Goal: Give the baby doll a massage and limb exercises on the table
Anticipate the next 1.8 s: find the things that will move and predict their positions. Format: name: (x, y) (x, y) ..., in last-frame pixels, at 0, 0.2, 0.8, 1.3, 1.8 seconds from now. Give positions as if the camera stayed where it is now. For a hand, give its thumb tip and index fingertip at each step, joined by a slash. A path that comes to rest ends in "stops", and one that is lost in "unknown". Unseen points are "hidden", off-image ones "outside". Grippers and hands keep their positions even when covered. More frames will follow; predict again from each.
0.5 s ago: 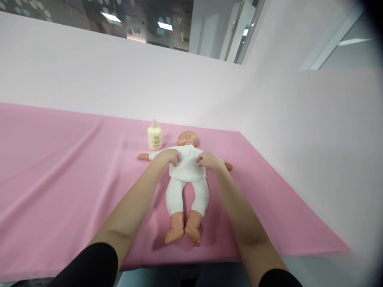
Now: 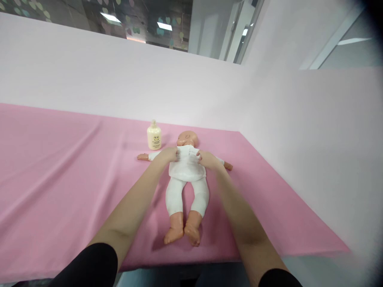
left hand: (175, 161)/(177, 156) (176, 159)/(177, 158) (177, 157)/(176, 158) (177, 154)/(179, 153) (177, 153)/(178, 151)

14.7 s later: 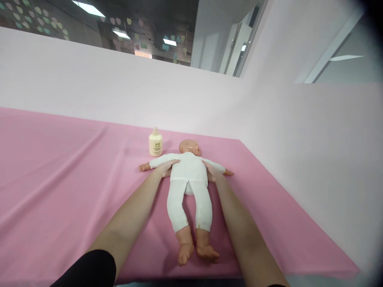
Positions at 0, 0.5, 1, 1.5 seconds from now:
left hand: (182, 162)/(185, 164) (179, 171)/(174, 172) (159, 132)/(154, 126) (202, 150)/(199, 141)
right hand: (203, 161)/(196, 173) (192, 166)/(193, 164) (174, 173)/(174, 170) (177, 173)/(174, 165)

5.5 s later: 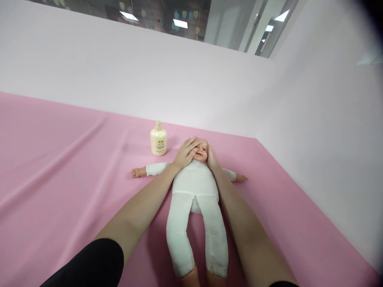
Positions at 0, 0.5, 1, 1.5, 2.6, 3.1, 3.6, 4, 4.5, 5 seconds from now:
left hand: (196, 149)/(201, 142) (190, 143)/(191, 138) (194, 147)/(190, 138) (188, 143)/(188, 138) (193, 150)/(188, 140) (189, 147)/(187, 140) (190, 147)/(187, 140) (196, 152)/(186, 140) (196, 154)/(186, 139) (190, 146)/(185, 140)

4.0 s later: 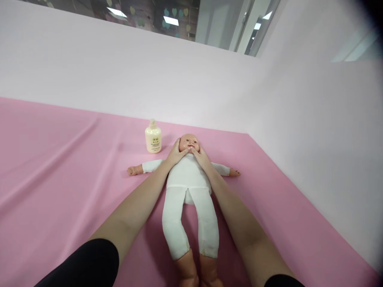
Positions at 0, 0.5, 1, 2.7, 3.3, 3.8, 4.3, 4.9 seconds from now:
left hand: (189, 148)/(180, 138) (190, 150)/(180, 137) (184, 143)/(179, 138) (187, 144)/(182, 138) (182, 137)/(188, 140) (187, 140)/(186, 137) (187, 138)/(186, 136) (184, 145)/(182, 137)
right hand: (192, 147)/(194, 142) (192, 151)/(199, 141) (197, 150)/(197, 143) (196, 156)/(198, 141) (198, 155)/(198, 142) (195, 156)/(199, 143) (197, 156)/(195, 147) (198, 156)/(194, 152)

